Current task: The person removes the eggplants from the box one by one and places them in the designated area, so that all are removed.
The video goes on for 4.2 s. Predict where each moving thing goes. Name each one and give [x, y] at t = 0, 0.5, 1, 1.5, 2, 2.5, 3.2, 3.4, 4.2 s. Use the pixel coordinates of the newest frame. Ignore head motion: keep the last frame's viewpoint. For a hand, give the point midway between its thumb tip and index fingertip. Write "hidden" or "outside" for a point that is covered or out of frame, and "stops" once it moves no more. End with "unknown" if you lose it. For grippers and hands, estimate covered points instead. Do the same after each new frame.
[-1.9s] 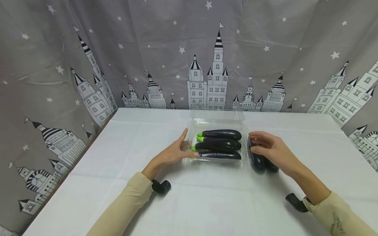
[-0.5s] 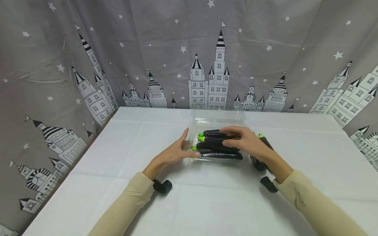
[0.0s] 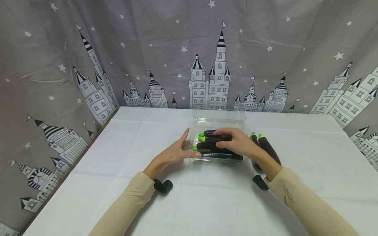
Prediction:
dark purple eggplant with green stem: [216, 146] [216, 144] [216, 145] [216, 145] [216, 145] [215, 143] [218, 140] [220, 138] [229, 138]
right hand: [208, 139] [206, 143] [207, 145] [207, 145] [208, 145] [209, 144] [211, 138] [212, 137] [218, 134]

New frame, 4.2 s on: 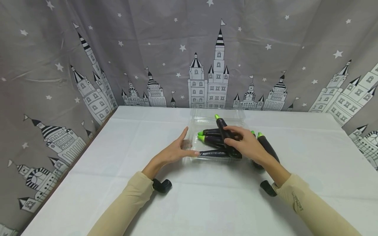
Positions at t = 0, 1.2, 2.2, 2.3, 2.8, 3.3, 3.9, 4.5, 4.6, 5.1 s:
dark purple eggplant with green stem: [228, 137] [235, 135] [248, 135] [251, 136] [274, 138] [285, 143] [282, 151] [280, 153] stops
right hand: [217, 133] [224, 133] [239, 133] [242, 133] [266, 132] [276, 137] [271, 145] stops

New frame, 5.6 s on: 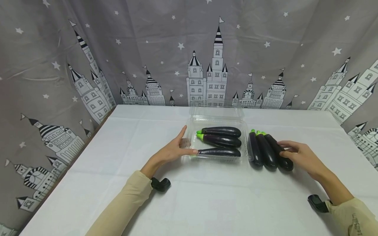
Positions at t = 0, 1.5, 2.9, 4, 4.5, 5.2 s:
right hand: [270, 147] [259, 139] [220, 145] [205, 149] stops

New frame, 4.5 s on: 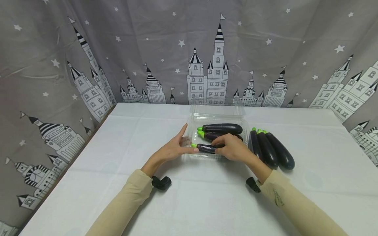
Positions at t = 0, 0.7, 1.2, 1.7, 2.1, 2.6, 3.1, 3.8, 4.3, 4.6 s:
dark purple eggplant with green stem: [214, 149] [215, 149] [214, 143] [215, 140] [215, 139] [220, 133] [227, 133] [228, 137] [230, 139] [233, 140]
right hand: [206, 148] [206, 148] [205, 142] [206, 138] [206, 137] [210, 131] [215, 129] [216, 133] [218, 135] [221, 135]

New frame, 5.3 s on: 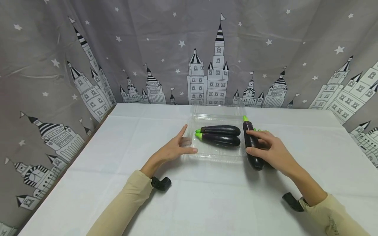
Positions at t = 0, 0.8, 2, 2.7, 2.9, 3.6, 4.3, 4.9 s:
dark purple eggplant with green stem: [253, 144] [276, 151] [300, 151] [293, 153] stops
right hand: [240, 139] [261, 146] [285, 145] [286, 146] [285, 147] [285, 147] [286, 143] [289, 139]

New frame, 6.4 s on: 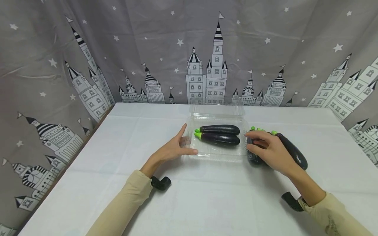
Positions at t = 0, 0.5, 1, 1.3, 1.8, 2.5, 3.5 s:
right hand: [238, 140] [224, 137] [213, 135] [212, 136] [208, 143] [205, 144] [208, 135]

